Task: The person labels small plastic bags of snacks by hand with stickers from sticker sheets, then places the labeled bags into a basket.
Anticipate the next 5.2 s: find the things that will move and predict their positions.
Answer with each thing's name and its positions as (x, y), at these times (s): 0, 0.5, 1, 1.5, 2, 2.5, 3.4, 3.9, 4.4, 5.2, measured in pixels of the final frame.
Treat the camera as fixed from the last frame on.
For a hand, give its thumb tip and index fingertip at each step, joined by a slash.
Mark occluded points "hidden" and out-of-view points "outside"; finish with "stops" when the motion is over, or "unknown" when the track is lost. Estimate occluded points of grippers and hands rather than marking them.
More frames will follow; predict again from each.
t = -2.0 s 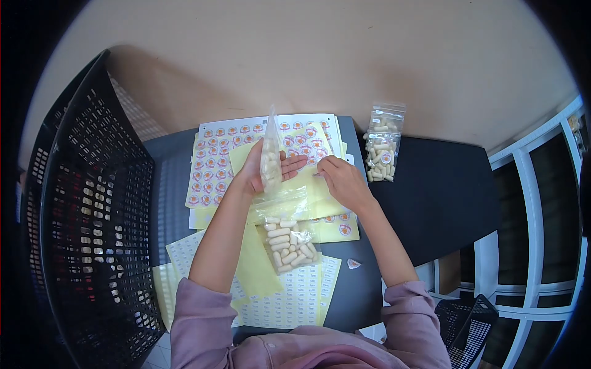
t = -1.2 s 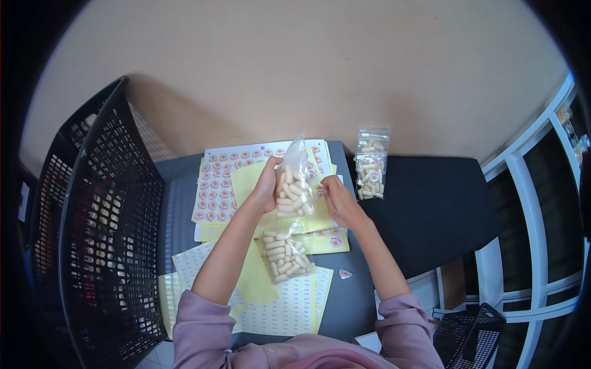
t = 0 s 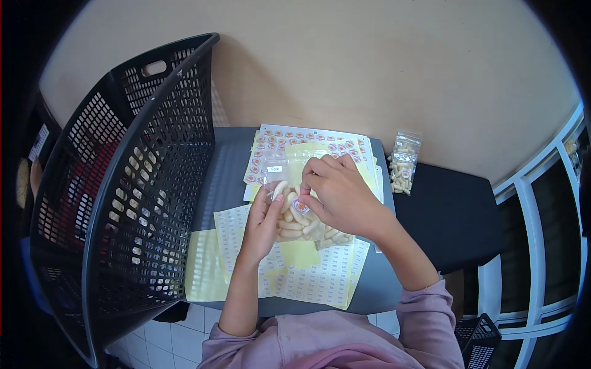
clear zip bag of white snack sticks: (292, 203) (289, 203) (305, 200) (341, 200) (413, 181) (403, 182) stops
clear zip bag of white snack sticks: (334, 237) (334, 237) (334, 237) (334, 237) (334, 237) (334, 237) (324, 233) (307, 251) (298, 252) (300, 240)
round pink and orange logo sticker: (301, 206) (296, 208) (310, 208) (341, 204) (416, 184) (407, 186) stops
left hand: (279, 194)/(284, 182) (296, 209)/(284, 186) (309, 216)/(294, 185) (338, 203)/(327, 183) (321, 203)/(306, 179) (288, 206)/(278, 189) (315, 216)/(317, 214) (307, 239)/(300, 225) (297, 233)/(281, 209) (294, 225)/(271, 196)
right hand: (306, 200)/(310, 194) (304, 203)/(311, 198) (318, 197)/(358, 157) (348, 225)/(370, 187) (412, 195)/(418, 186) (405, 199)/(421, 190) (339, 230)/(341, 212) (319, 231)/(320, 224) (305, 232)/(305, 229) (309, 224)/(312, 221)

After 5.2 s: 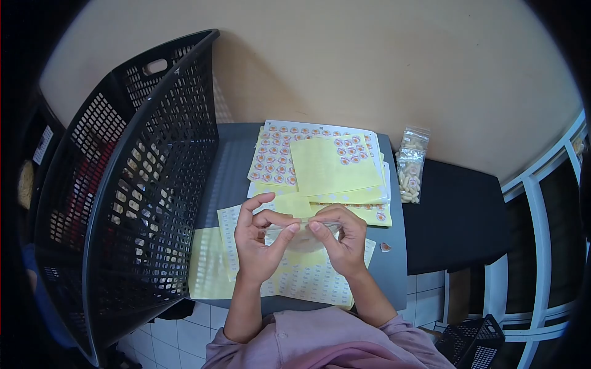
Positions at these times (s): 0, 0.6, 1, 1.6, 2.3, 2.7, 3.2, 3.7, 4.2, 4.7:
clear zip bag of white snack sticks: (303, 239) (309, 236) (306, 246) (300, 248) (244, 272) (243, 272) (246, 272) (251, 276) (305, 268) (317, 270)
small white rectangular label: hidden hidden hidden hidden hidden hidden hidden (327, 247) (357, 249) (348, 250)
left hand: (296, 225)/(272, 195) (287, 223)/(265, 185) (289, 235)/(262, 191) (290, 239)/(268, 206) (247, 238)/(249, 243) (246, 235)/(251, 242) (248, 237)/(251, 242) (239, 238)/(246, 241) (292, 249)/(289, 248) (312, 254)/(309, 252)
right hand: (312, 224)/(314, 221) (324, 222)/(321, 218) (327, 231)/(320, 230) (311, 236)/(315, 226) (298, 272)/(304, 251) (289, 271)/(302, 256) (289, 267)/(300, 265) (328, 252)/(329, 249) (363, 245)/(356, 247) (354, 248)/(348, 250)

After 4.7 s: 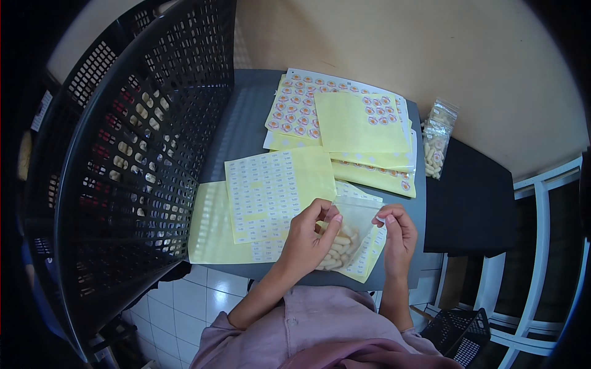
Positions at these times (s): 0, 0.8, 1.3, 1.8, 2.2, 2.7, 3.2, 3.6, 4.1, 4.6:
clear zip bag of white snack sticks: (342, 237) (342, 240) (345, 239) (350, 236) (356, 238) (352, 232) (300, 228) (287, 182) (357, 109) (357, 114)
small white rectangular label: (380, 219) (358, 211) (349, 204) (349, 203) (357, 203) (345, 201) (267, 205) (255, 146) hidden hidden
left hand: (338, 218)/(334, 216) (342, 214)/(338, 202) (345, 214)/(345, 199) (348, 215)/(348, 198) (351, 221)/(352, 205) (343, 207)/(345, 199) (267, 206)/(281, 200) (266, 167)/(279, 164) (349, 95)/(362, 103) (350, 101)/(362, 107)
right hand: (387, 217)/(379, 218) (363, 214)/(360, 204) (356, 210)/(368, 177) (358, 207)/(377, 173) (362, 209)/(385, 176) (368, 213)/(383, 180) (313, 232)/(317, 186) (387, 146)/(384, 142) (383, 123)/(389, 120) (385, 122)/(386, 122)

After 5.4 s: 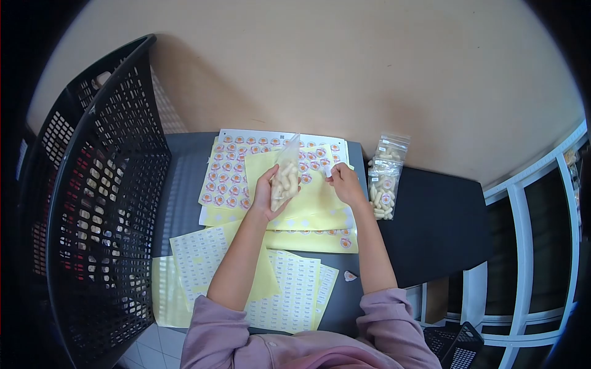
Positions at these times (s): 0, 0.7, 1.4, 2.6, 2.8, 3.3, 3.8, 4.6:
clear zip bag of white snack sticks: (285, 177) (304, 197) (273, 242) (273, 261) (289, 265) (408, 236) (388, 199) hidden
small white rectangular label: hidden (273, 158) (235, 218) (238, 224) (257, 226) hidden hidden hidden
round pink and orange logo sticker: (329, 173) (340, 207) (296, 249) (287, 254) (299, 259) (395, 236) (383, 202) hidden
left hand: (276, 164)/(293, 168) (301, 206)/(297, 180) (267, 256)/(266, 223) (275, 266)/(267, 236) (289, 269)/(281, 241) (352, 277)/(334, 231) (326, 260)/(310, 228) (176, 359)/(174, 346)
right hand: (333, 168)/(331, 173) (342, 222)/(344, 226) (288, 269)/(290, 275) (275, 290)/(295, 257) (291, 289)/(328, 252) (385, 258)/(396, 242) (381, 218)/(396, 207) (238, 107)/(221, 45)

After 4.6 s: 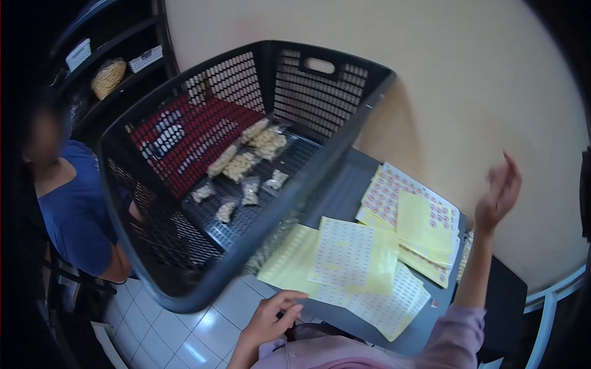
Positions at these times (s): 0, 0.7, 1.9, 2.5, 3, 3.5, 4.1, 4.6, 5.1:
clear zip bag of white snack sticks: hidden hidden hidden (419, 298) (358, 270) (342, 246) (305, 268) (295, 276) (293, 281)
clear zip bag of white snack sticks: hidden hidden hidden (420, 299) (425, 297) (429, 300) (400, 305) (383, 296) (369, 286)
yellow sheet of small white labels: (356, 256) (356, 256) (356, 256) (356, 256) (356, 256) (356, 256) (356, 256) (342, 249) (334, 247)
left hand: (298, 307)/(301, 296) (170, 290)/(157, 274) unknown
right hand: (502, 168)/(502, 150) (255, 146)/(218, 131) unknown

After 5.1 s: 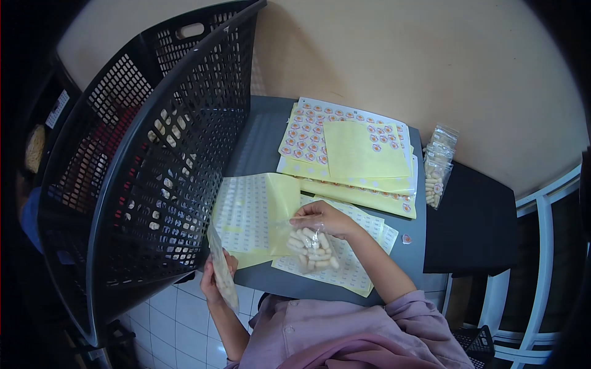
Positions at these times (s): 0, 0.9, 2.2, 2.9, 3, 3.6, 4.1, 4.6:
clear zip bag of white snack sticks: (223, 269) (239, 235) (241, 227) stops
clear zip bag of white snack sticks: (312, 246) (331, 229) (279, 242) (270, 244) (265, 249) (233, 278) stops
yellow sheet with a few round stickers: (366, 150) (366, 150) (380, 130) (360, 130) (359, 132) (354, 138) stops
yellow sheet of small white labels: (259, 214) (279, 215) (279, 215) (279, 215) (279, 215) (267, 218) (280, 190) (296, 120)
mostly empty yellow label sheet: (245, 257) (245, 257) (245, 257) (245, 257) (245, 257) (245, 257) (246, 187) (254, 109)
left hand: (205, 260)/(226, 250) (232, 238)/(222, 232) (287, 244)/(271, 206) (277, 247)/(263, 207) (266, 252)/(255, 212) (224, 278)/(222, 246) (228, 280)/(227, 247) (234, 284)/(229, 243)
right hand: (290, 220)/(293, 222) (318, 209)/(324, 208) (407, 146)/(413, 139) (339, 154)/(340, 146) (326, 163)/(331, 152) (281, 208)/(294, 192) (308, 185)/(315, 161) (325, 123)/(337, 121)

